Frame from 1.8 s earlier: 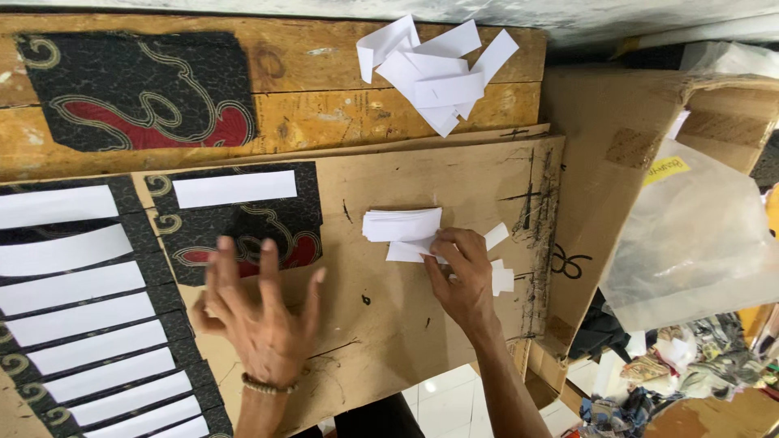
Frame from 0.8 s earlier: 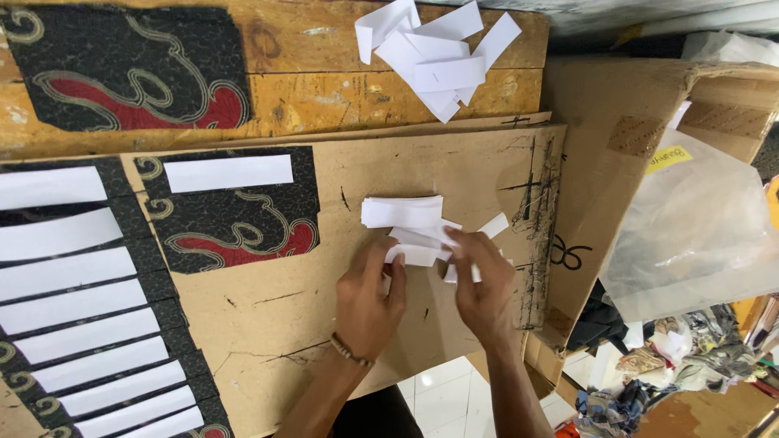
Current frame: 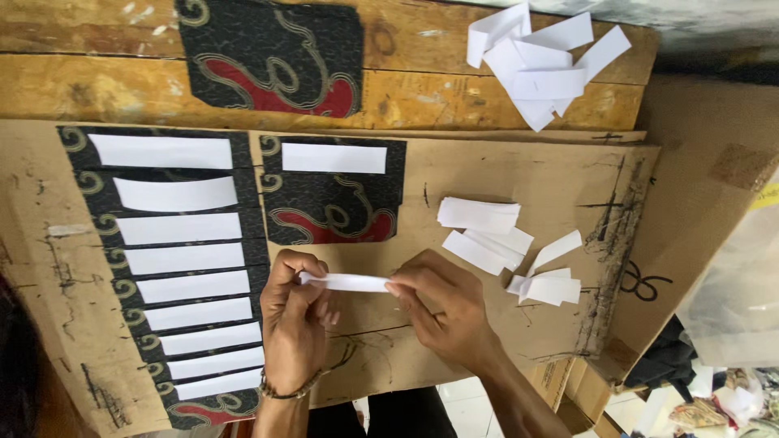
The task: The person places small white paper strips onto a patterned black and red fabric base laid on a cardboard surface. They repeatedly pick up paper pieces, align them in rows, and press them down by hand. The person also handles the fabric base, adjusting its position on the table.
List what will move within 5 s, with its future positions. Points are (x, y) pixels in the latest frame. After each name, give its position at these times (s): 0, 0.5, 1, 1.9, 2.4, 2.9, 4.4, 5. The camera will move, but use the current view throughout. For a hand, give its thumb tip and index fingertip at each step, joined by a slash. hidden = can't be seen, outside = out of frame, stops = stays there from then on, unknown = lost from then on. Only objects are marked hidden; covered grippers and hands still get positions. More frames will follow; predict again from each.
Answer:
white paper strip: (347, 282) (330, 208) stops
black and red patterned fabric piece: (273, 58) (273, 58) (273, 58) (273, 58) (257, 64) (306, 195) (405, 56) (364, 304)
black and red patterned fabric piece: hidden hidden hidden hidden hidden hidden (261, 62) (273, 73)
left hand: (323, 279)/(326, 276) (292, 214)/(280, 203) (290, 207)/(268, 194) (256, 216)/(245, 228) (217, 205)/(202, 211) (312, 200)/(308, 198) (192, 40)/(158, 28) (338, 306)/(323, 230)
right hand: (392, 288)/(391, 280) (362, 209)/(374, 193) (360, 203)/(373, 186) (286, 107)/(283, 76) (286, 83)/(272, 70) (337, 213)/(320, 172) (404, 47)/(414, 56) (413, 280)/(417, 267)

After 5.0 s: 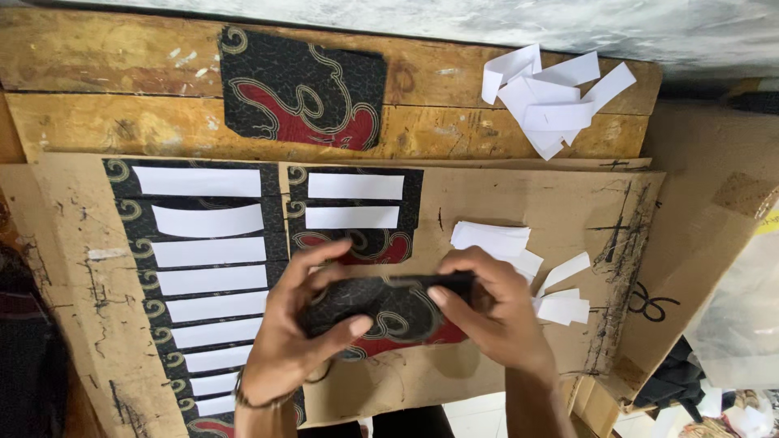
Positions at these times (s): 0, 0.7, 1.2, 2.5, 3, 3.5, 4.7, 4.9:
white paper strip: hidden hidden (485, 236) (367, 291) (349, 244) stops
black and red patterned fabric piece: (387, 314) (349, 257) stops
black and red patterned fabric piece: (304, 90) (304, 90) (304, 90) (304, 90) (304, 90) (304, 90) (297, 90) (321, 219)
left hand: (365, 317)/(349, 243) (302, 258)/(278, 236) (304, 254)/(280, 241) (331, 287)/(335, 285) (316, 255)/(303, 247) (314, 248)/(300, 243) (259, 238)/(233, 224) (326, 264)/(291, 213)
right hand: (434, 291)/(438, 278) (393, 254)/(409, 224) (484, 254)/(500, 225) (412, 278)/(404, 274) (386, 248)/(390, 238) (382, 244)/(391, 234) (331, 110)/(317, 101) (362, 230)/(350, 210)

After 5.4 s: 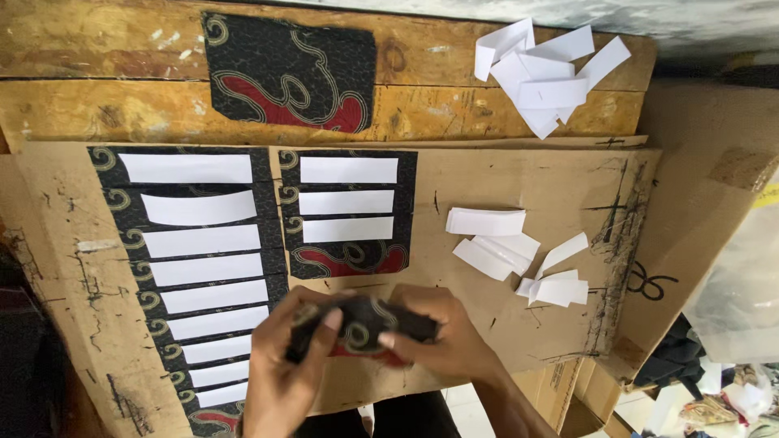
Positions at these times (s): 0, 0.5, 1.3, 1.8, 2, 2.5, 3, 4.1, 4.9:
white paper strip: hidden hidden (486, 229) (482, 258) (467, 288) (423, 300) (459, 276) (495, 292) (349, 266)
black and red patterned fabric piece: (363, 326) (348, 272) stops
left hand: (337, 317)/(349, 307) (299, 279)/(283, 260) (315, 274)/(294, 261) (431, 294)/(403, 257) (465, 295)/(458, 269) (414, 300)/(421, 296) (452, 278)/(452, 265) (495, 294)/(496, 266) (313, 275)/(307, 273)
right hand: (380, 334)/(395, 327) (389, 276)/(408, 239) (496, 243)/(511, 212) (490, 272)/(507, 241) (471, 303)/(483, 272) (460, 310)/(456, 293) (493, 294)/(497, 282) (520, 299)/(523, 294) (382, 263)/(392, 238)

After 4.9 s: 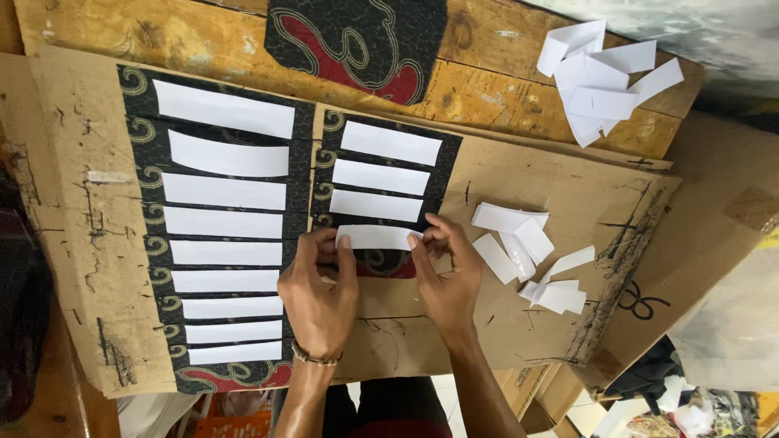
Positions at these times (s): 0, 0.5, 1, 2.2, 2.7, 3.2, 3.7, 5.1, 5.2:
black and red patterned fabric piece: (355, 44) (355, 44) (355, 44) (355, 44) (355, 21) (401, 105) (420, 326) (367, 276) (367, 276)
left hand: (342, 241)/(335, 237) (339, 233)/(331, 236) (327, 228)/(307, 224) (303, 205)/(282, 201) (319, 206)/(299, 205) (389, 195)/(332, 145) (396, 331)/(413, 320) (327, 276)/(299, 262) (334, 277)/(309, 262)
right hand: (411, 240)/(426, 216) (409, 235)/(429, 211) (433, 198)/(454, 172) (351, 46)/(349, 27) (344, 46)/(338, 18) (424, 146)/(422, 140) (449, 336)/(446, 319) (507, 249)/(535, 214) (512, 244)/(534, 211)

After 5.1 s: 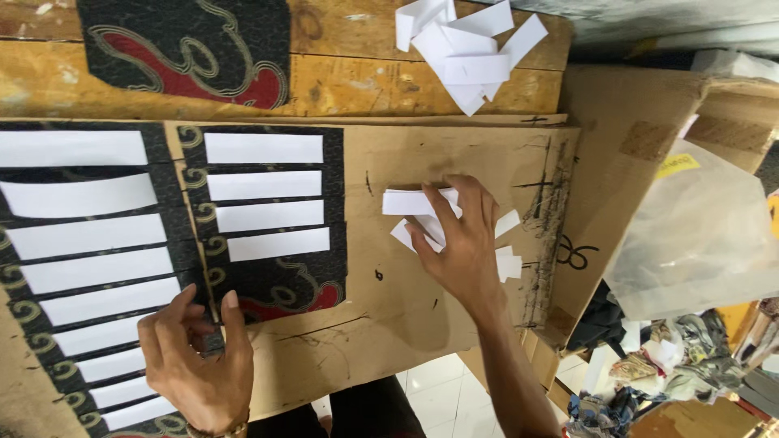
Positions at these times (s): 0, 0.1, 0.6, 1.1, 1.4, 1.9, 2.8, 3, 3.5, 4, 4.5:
white paper strip: (414, 202) (413, 204) (419, 203) (347, 309) (309, 341) (289, 331) (280, 273) stops
black and red patterned fabric piece: (187, 49) (187, 49) (187, 49) (187, 49) (187, 49) (187, 49) (187, 49) (187, 49) (187, 49) (187, 49) (175, 27)
left hand: (232, 299)/(193, 291) (240, 298)/(204, 289) (312, 285)/(287, 272) (347, 302)/(342, 286) (298, 343)/(292, 330) (257, 338)/(268, 334) (251, 284)/(224, 280) (249, 282)/(222, 280) (233, 286)/(207, 287) (182, 287)/(162, 296) (171, 277)/(147, 283)
right hand: (412, 228)/(425, 189) (416, 222)/(426, 186) (423, 229)/(435, 191) (359, 327)/(356, 284) (323, 356)/(322, 330) (327, 320)/(318, 319) (315, 269)/(325, 256) (314, 267)/(328, 275) (316, 256)/(332, 263) (166, 55)/(142, 19) (162, 66)/(145, 29)

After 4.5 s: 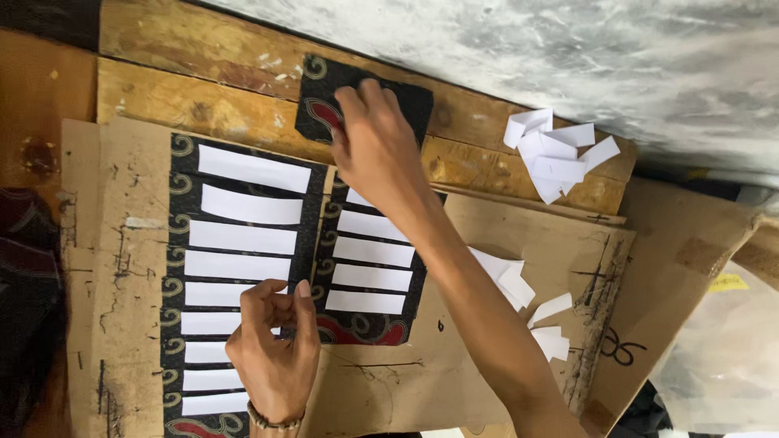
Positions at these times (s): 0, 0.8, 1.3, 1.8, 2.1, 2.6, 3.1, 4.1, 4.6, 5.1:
white paper strip: hidden hidden hidden hidden hidden (488, 268) (467, 324) (466, 352) (474, 341) (474, 335)
black and red patterned fabric piece: (365, 109) (380, 286) (379, 386) (359, 342) stops
left hand: (301, 290)/(281, 290) (378, 322)/(369, 316) (356, 386)/(362, 376) (318, 353)/(299, 342) (317, 349)/(294, 340) (312, 351)/(278, 342) (466, 354)/(455, 317) (457, 323)/(462, 330) (466, 341)/(461, 332) (461, 334)/(461, 325)
right hand: (340, 131)/(341, 106) (391, 307)/(398, 299) (409, 386)/(413, 378) (395, 336)/(406, 319) (393, 331)/(404, 312) (489, 282)/(503, 253) (471, 349)/(484, 319) (478, 366)/(485, 355) (498, 346)/(501, 337) (488, 342)/(497, 331)

